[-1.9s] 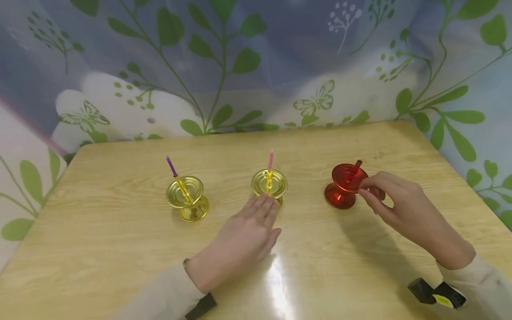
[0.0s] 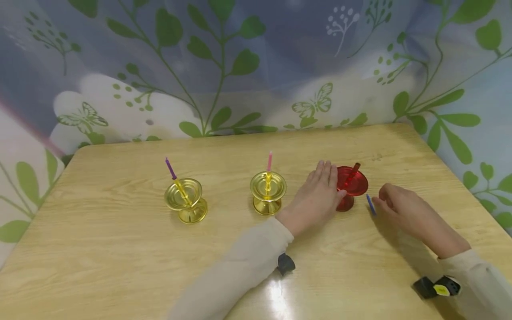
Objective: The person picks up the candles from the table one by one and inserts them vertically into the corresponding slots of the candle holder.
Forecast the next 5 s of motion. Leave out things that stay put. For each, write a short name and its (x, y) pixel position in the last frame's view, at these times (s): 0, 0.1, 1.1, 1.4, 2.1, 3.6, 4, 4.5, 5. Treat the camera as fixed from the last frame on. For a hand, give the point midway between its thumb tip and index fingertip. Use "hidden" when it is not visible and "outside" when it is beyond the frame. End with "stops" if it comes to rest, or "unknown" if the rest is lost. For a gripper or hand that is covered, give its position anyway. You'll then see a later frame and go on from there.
small blue candle: (371, 204) (371, 204) (369, 198) (369, 198) hidden (376, 149) (369, 157) (368, 154) (364, 153)
right hand: (371, 198) (368, 200) (363, 201) (363, 200) (363, 198) (372, 160) (365, 157) (365, 152) (362, 151)

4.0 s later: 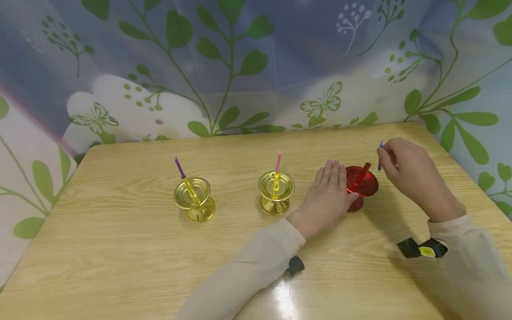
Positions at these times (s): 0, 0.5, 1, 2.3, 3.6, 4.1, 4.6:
right hand: (375, 157) (376, 152) (372, 151) (367, 159) (365, 165) stops

